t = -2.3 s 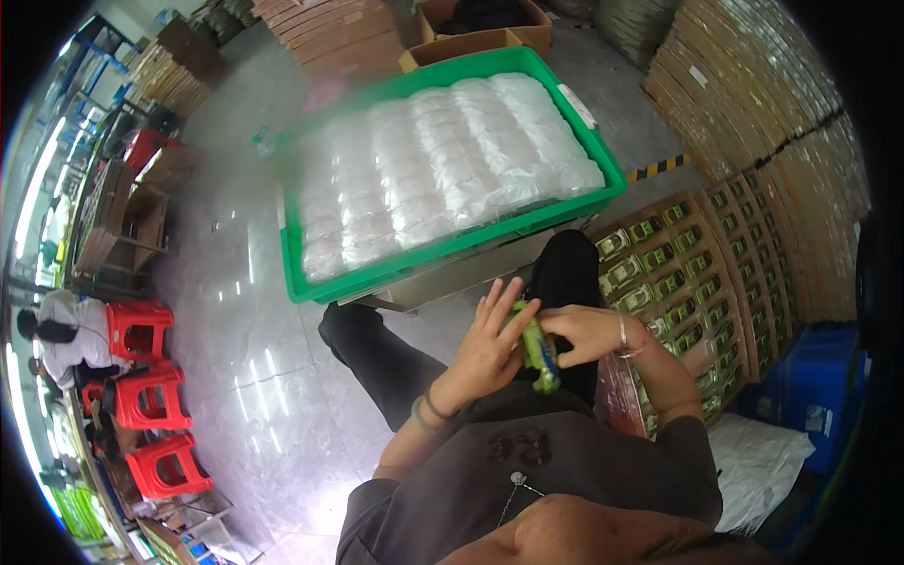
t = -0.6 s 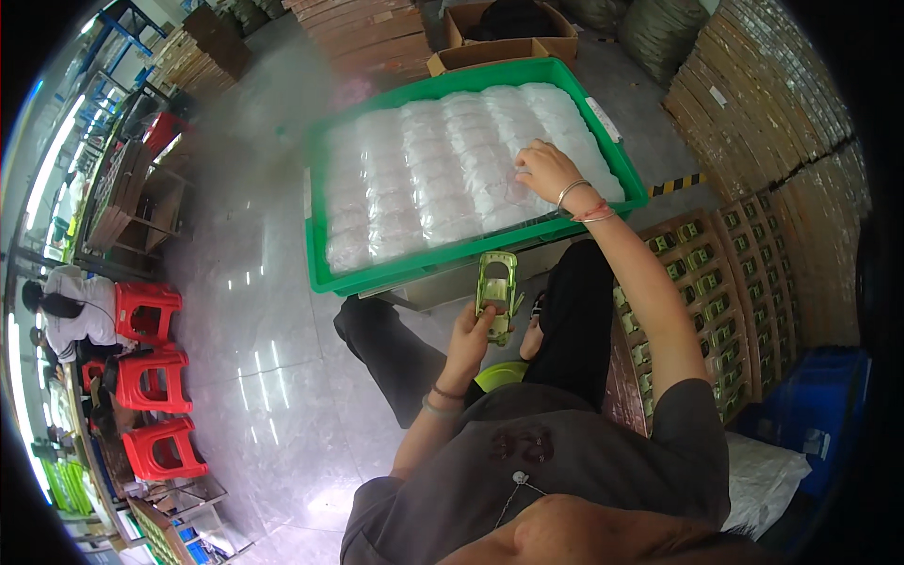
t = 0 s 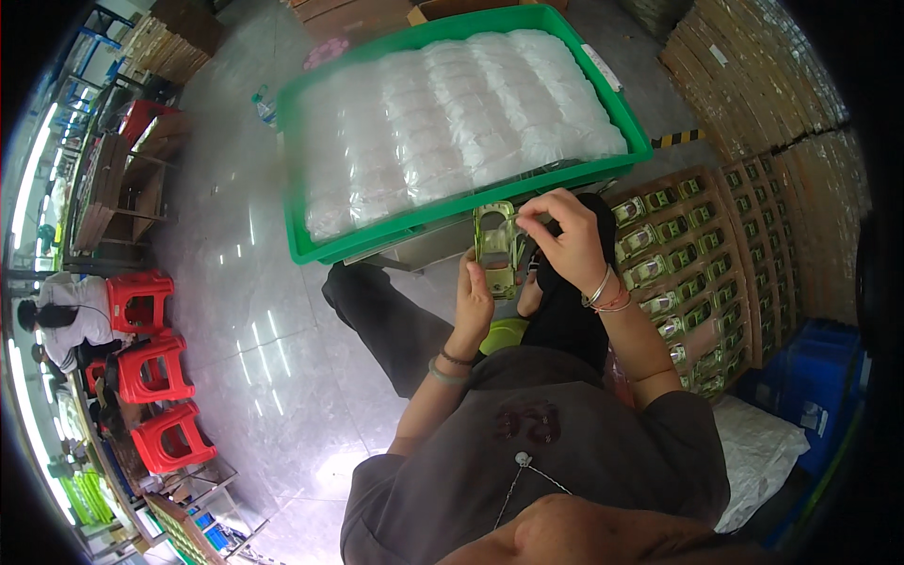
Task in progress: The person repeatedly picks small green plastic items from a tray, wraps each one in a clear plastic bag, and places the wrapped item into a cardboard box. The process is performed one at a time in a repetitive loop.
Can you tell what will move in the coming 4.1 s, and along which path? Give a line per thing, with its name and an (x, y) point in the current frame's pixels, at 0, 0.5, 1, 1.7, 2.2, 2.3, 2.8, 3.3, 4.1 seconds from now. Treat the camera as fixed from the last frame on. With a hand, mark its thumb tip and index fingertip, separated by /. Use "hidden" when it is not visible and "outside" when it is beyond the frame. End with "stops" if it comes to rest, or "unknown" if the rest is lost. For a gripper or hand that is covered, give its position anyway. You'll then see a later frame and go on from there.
green toy car shell: (496, 249) (499, 252) (506, 259) (516, 257) (527, 261) (529, 260) (531, 262) (525, 256) (697, 344)
left hand: (468, 260)/(497, 248) (463, 265)/(504, 248) (476, 267)/(509, 254) (511, 250)/(516, 247) (521, 252)/(526, 251) (521, 254)/(527, 250) (523, 257)/(527, 259) (518, 251)/(519, 253) (512, 278)/(515, 275)
right hand: (525, 217)/(529, 209) (509, 233)/(509, 223) (518, 240)/(509, 219) (526, 258)/(531, 229) (532, 256)/(537, 250) (540, 251)/(547, 244) (540, 253)/(540, 240) (540, 249)/(546, 239) (695, 343)/(701, 348)

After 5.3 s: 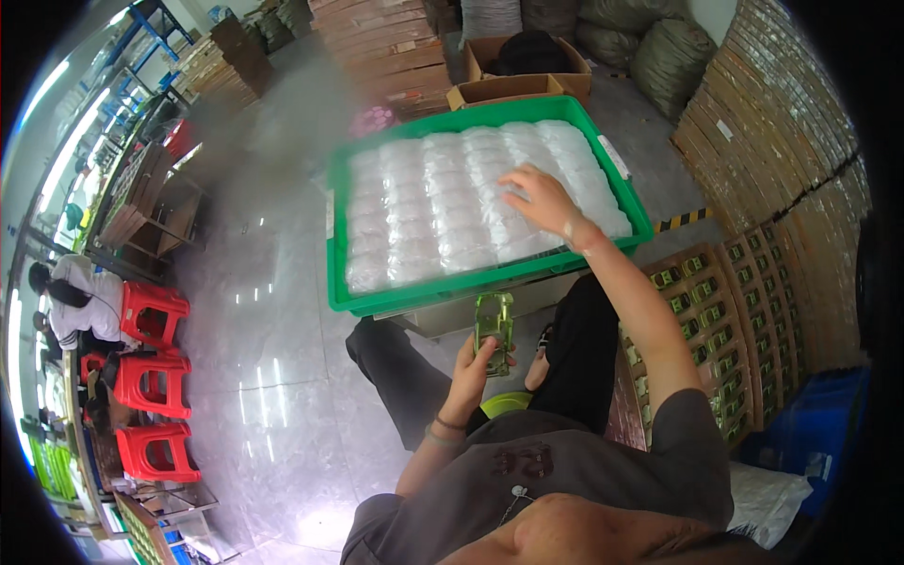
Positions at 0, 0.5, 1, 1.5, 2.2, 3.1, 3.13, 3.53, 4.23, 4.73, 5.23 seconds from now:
green toy car shell: (493, 332) (494, 327) (498, 328) (513, 346) (509, 334) (512, 339) (514, 339) (657, 373) hidden hidden hidden
green toy car shell: (691, 358) (691, 358) (691, 358) (691, 358) (691, 358) (691, 358) (691, 358) (691, 358) (703, 358) (515, 345) (484, 346)
clear plastic window piece: (497, 199) (537, 204) (508, 317) (513, 327) (509, 321) hidden hidden hidden hidden hidden hidden
left hand: (493, 338)/(504, 333) (476, 330)/(503, 335) (469, 324)/(511, 324) (478, 330)/(523, 339) (477, 330)/(519, 335) (523, 333)/(522, 338) (526, 333)/(525, 337) (549, 354)/(550, 346) (517, 351)/(519, 348) (511, 339)/(533, 347) (477, 344)/(493, 348)
right hand: (506, 211)/(504, 194) (544, 194)/(534, 195) (528, 303)/(524, 295) (510, 324)/(503, 313) (515, 307)/(510, 298) (530, 331)/(536, 330) (532, 332)/(539, 332) (667, 370)/(670, 370) (698, 350)/(706, 358) (530, 343)/(518, 310) (493, 174)/(490, 161)

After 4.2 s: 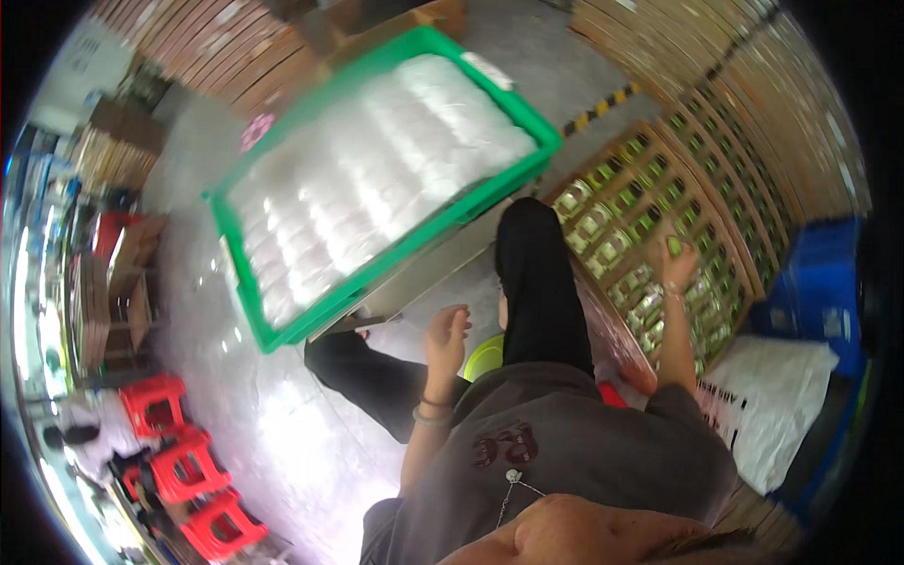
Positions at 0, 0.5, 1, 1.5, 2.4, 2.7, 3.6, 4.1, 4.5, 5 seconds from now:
green toy car shell: (674, 244) (437, 326) (418, 329) (412, 315) (420, 318) (421, 320) (428, 316) (432, 310) (441, 302) (637, 245)
clear plastic window piece: hidden hidden (364, 134) (392, 232) (407, 314) (413, 307) hidden hidden hidden hidden
left hand: (461, 313)/(465, 308) (440, 314)/(469, 310) (414, 326)/(434, 322) (398, 318)/(429, 308) (396, 317)/(429, 301) (400, 315)/(433, 302) (412, 312)/(436, 304) (423, 308)/(429, 306) (437, 304)/(442, 299) (482, 314)/(480, 301)
right hand: (666, 237)/(678, 243) (451, 321)/(426, 289) (368, 142)/(360, 131) (403, 214)/(380, 206) (418, 304)/(402, 295) (420, 294)/(408, 287) (429, 294)/(413, 285) (433, 302)/(432, 288) (445, 299)/(452, 293) (634, 249)/(633, 246)

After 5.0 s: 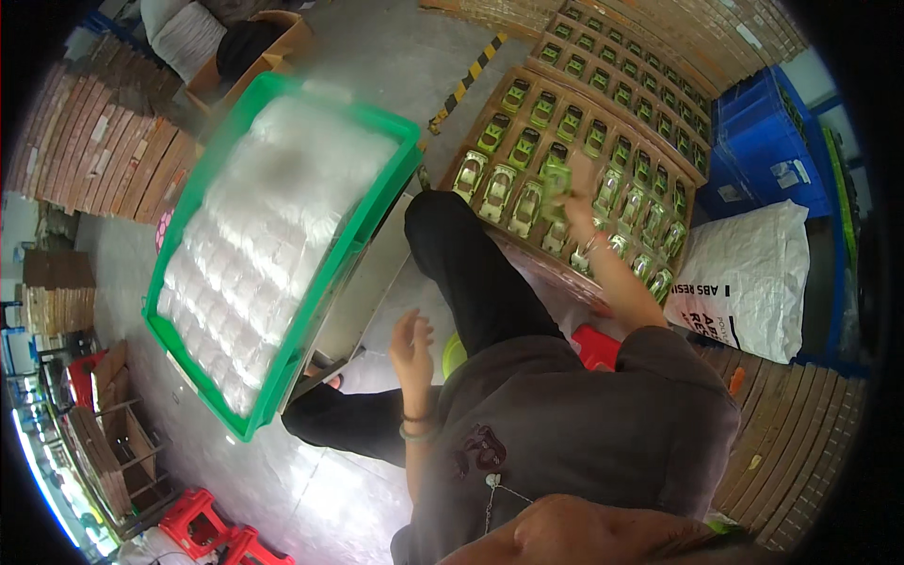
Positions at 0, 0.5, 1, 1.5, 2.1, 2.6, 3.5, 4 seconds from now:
green toy car shell: (557, 155) (557, 155) (474, 278) (373, 351) (379, 330) (375, 345) (375, 331) (376, 335)
clear plastic window piece: hidden hidden hidden hidden hidden (209, 188) (346, 330) (357, 337)
left hand: (421, 323)/(416, 310) (410, 333)/(413, 326) (423, 335)/(408, 299) (355, 376)/(390, 339) (358, 355)/(397, 324) (358, 367)/(387, 336) (350, 355)/(377, 322) (352, 355)/(372, 326)
right hand: (554, 193)/(553, 190) (539, 181)/(551, 177) (460, 254)/(462, 238) (237, 213)/(232, 195) (246, 182)/(245, 176) (214, 186)/(208, 179) (347, 308)/(331, 308) (357, 323)/(343, 324)

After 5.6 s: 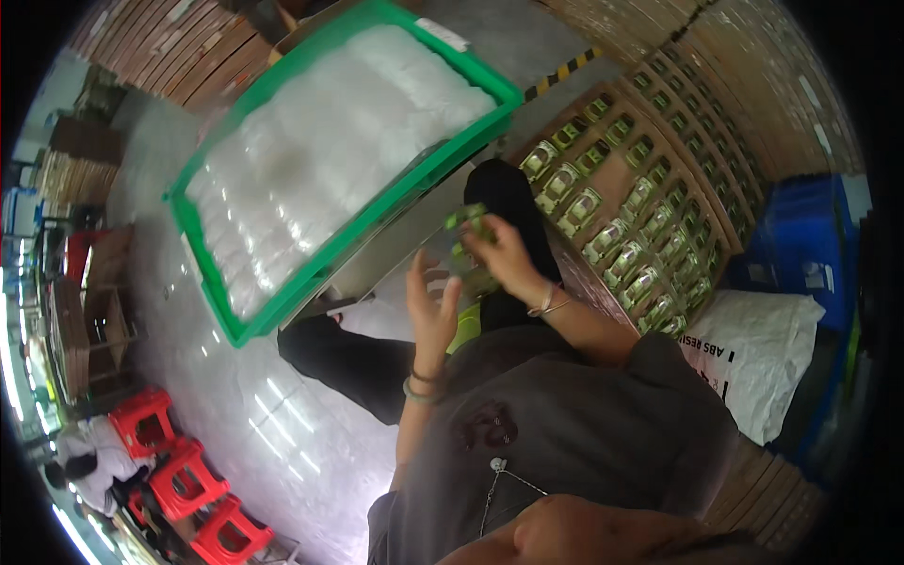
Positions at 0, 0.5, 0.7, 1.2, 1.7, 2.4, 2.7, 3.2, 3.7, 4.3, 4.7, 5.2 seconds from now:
green toy car shell: (473, 249) (618, 180) hidden hidden hidden hidden hidden hidden hidden hidden hidden hidden
green toy car shell: (593, 155) (593, 155) (593, 155) (563, 200) (421, 283) (410, 282) (408, 278) (413, 279) (412, 279) (415, 280) stops
clear plastic window piece: hidden hidden hidden hidden (329, 62) (357, 92) (394, 254) (389, 275) (391, 276) (392, 278) (397, 278) hidden
left hand: (440, 270)/(434, 258) (420, 289)/(424, 282) (421, 292)/(425, 287) (444, 284)/(433, 259) (401, 294)/(419, 275) (378, 293)/(410, 275) (369, 285)/(407, 263) (374, 286)/(408, 266) (375, 287)/(412, 268) (375, 289)/(414, 270) (377, 288)/(416, 271) (405, 283)/(415, 276)
right hand: (471, 235)/(470, 227) (615, 180)/(626, 183) (583, 170)/(593, 165) (568, 160)/(568, 154) (329, 63)/(328, 60) (361, 90)/(347, 85) (404, 236)/(394, 230) (395, 261)/(382, 255) (396, 267)/(389, 260) (397, 259)/(387, 256) (397, 263)/(383, 258) (415, 275)/(389, 263)

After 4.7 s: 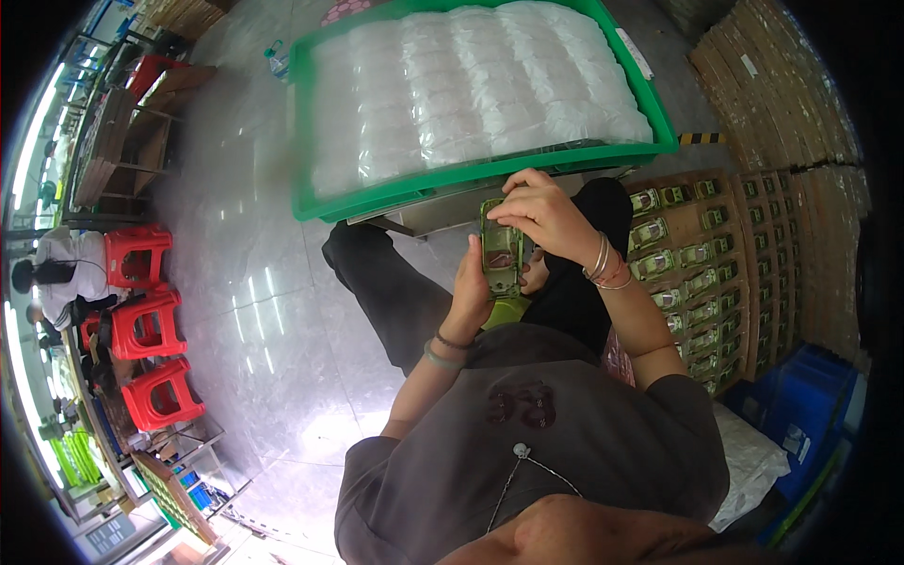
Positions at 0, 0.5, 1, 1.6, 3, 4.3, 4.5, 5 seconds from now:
green toy car shell: (501, 247) (502, 251) (514, 245) (561, 244) hidden hidden hidden hidden
green toy car shell: (675, 195) (675, 195) (675, 195) (675, 195) (594, 250) (485, 247) (488, 246) (488, 236)
clear plastic window piece: hidden hidden hidden hidden hidden (479, 20) (477, 18) (511, 110)
left hand: (468, 234)/(508, 238) (493, 243)/(503, 241) (501, 239)/(503, 241) (546, 256)/(537, 227) (549, 261)/(565, 228) (460, 251)/(492, 241) (461, 250)/(493, 239) (457, 238)/(496, 232)
right hand: (505, 221)/(495, 210) (509, 240)/(494, 217) (510, 236)/(512, 228) (572, 254)/(571, 245) (613, 227)/(612, 210) (481, 32)/(482, 17) (481, 25)/(482, 9) (535, 82)/(526, 92)

